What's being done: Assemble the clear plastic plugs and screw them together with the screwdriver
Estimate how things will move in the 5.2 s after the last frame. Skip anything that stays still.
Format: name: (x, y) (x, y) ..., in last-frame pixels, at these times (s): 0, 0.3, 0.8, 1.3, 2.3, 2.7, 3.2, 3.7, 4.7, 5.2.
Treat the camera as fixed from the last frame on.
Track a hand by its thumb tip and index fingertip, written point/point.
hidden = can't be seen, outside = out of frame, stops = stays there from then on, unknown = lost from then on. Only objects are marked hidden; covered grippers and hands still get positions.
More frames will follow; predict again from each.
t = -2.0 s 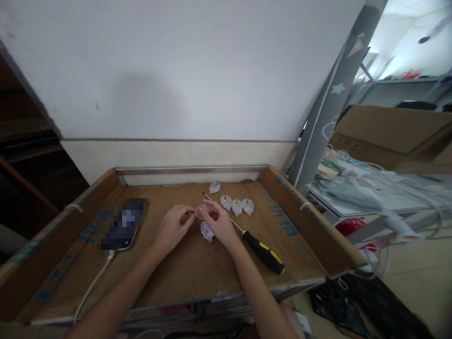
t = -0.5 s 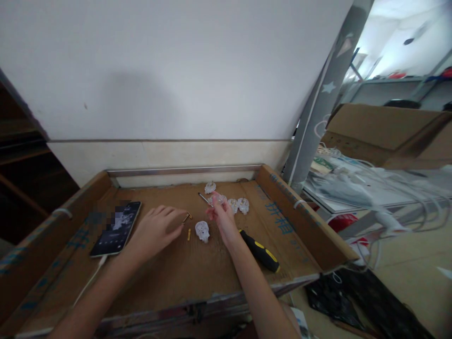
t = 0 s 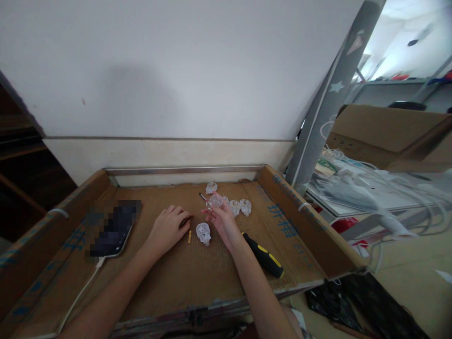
clear plastic plug cover: (214, 202) (211, 205) (204, 209) (199, 212) (199, 221) (199, 221) (200, 216) (202, 217) (203, 219) (197, 220)
small brass plug pin: (187, 214) (186, 212) (183, 209) (193, 207) hidden hidden hidden hidden hidden hidden
left hand: (188, 220)/(192, 217) (188, 218)/(190, 218) (181, 203)/(179, 198) (193, 205)/(193, 199) (194, 211)/(196, 205) (193, 214)/(197, 209) (189, 214)/(197, 206) (191, 214)/(193, 203) (192, 218)/(193, 203) (111, 225)/(103, 211)
right hand: (210, 205)/(212, 193) (207, 204)/(208, 195) (201, 210)/(197, 202) (197, 216)/(192, 207) (198, 218)/(192, 220) (200, 215)/(195, 218) (204, 211)/(197, 213) (205, 210)/(197, 219) (205, 208)/(197, 223) (203, 212)/(191, 210)

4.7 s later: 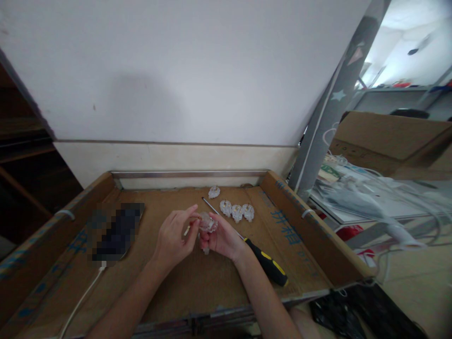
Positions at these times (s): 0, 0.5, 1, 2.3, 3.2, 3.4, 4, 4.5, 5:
clear plastic plug cover: (207, 223) (200, 225) (200, 222) (212, 220) (215, 218) (213, 216) (206, 215) (203, 221) (203, 219)
small brass plug pin: (188, 231) (188, 231) (188, 231) (188, 231) (188, 231) (191, 226) (200, 210) (199, 215) hidden
left hand: (196, 222)/(197, 207) (115, 227)/(107, 213) (116, 235)/(112, 220) (114, 229)/(111, 216) (177, 234)/(183, 223) (187, 230)/(191, 228) (198, 211)/(202, 205) (197, 218)/(201, 207) (195, 219)/(199, 205)
right hand: (208, 212)/(201, 227) (207, 216)/(194, 215) (208, 216)/(196, 208) (213, 210)/(210, 203) (214, 207)/(211, 204) (213, 207)/(211, 202) (204, 214)/(206, 203) stops

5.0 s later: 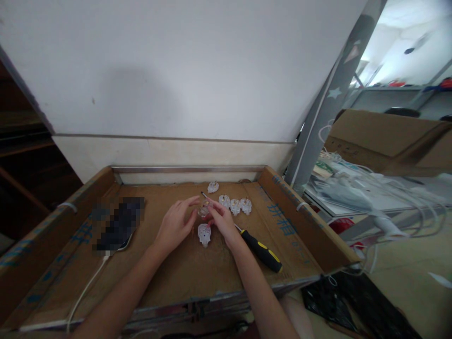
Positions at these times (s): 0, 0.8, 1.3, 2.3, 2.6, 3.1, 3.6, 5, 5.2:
clear plastic plug cover: (203, 212) (212, 208) (205, 208) (204, 212) (205, 213) (205, 213) (202, 214) (217, 209) (216, 209)
small brass plug pin: hidden (193, 233) (192, 216) hidden hidden hidden hidden hidden hidden
left hand: (195, 212)/(199, 199) (192, 230)/(194, 228) (189, 217)/(190, 215) (201, 219)/(204, 217) (202, 220)/(205, 217) (202, 221)/(208, 216) (202, 217)/(204, 208) (207, 245)/(208, 225) (210, 241)/(208, 222)
right hand: (206, 207)/(205, 198) (213, 203)/(213, 198) (208, 204)/(210, 201) (205, 205)/(205, 206) (205, 206)/(204, 208) (204, 206)/(204, 208) (205, 205)/(205, 208) (220, 196)/(219, 202) (218, 197)/(218, 203)

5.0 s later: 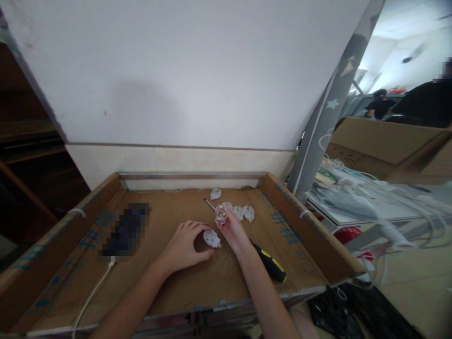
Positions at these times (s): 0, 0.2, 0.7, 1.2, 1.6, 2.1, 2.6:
clear plastic plug cover: (220, 216) (219, 216) (213, 222) (205, 223) (203, 223) (201, 218) (200, 221)
white plastic plug base: (212, 239) (212, 237) (204, 226) (201, 224) (200, 223) (199, 216) (200, 215)
left hand: (210, 252)/(212, 232) (213, 249)/(211, 229) (202, 236)/(205, 217) (201, 235)/(205, 216) (201, 233)/(204, 214) (202, 226)/(202, 211) (198, 217)/(200, 213)
right hand: (223, 203)/(222, 209) (222, 204)/(221, 210) (213, 209)/(214, 217) (207, 215)/(209, 222) (206, 216)/(208, 224) (206, 215)/(204, 221) (203, 216)/(203, 213)

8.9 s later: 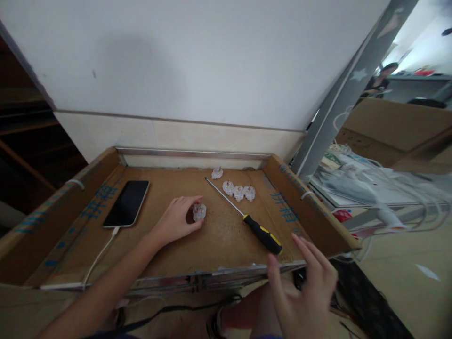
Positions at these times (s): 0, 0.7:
clear plastic plug cover: (199, 212) (196, 235)
white plastic plug base: (199, 214) (196, 237)
black and yellow screwdriver: (252, 224) (310, 215)
left hand: (200, 219)/(203, 200) (197, 242)/(196, 221)
right hand: (271, 258)/(288, 238) (331, 210)/(363, 202)

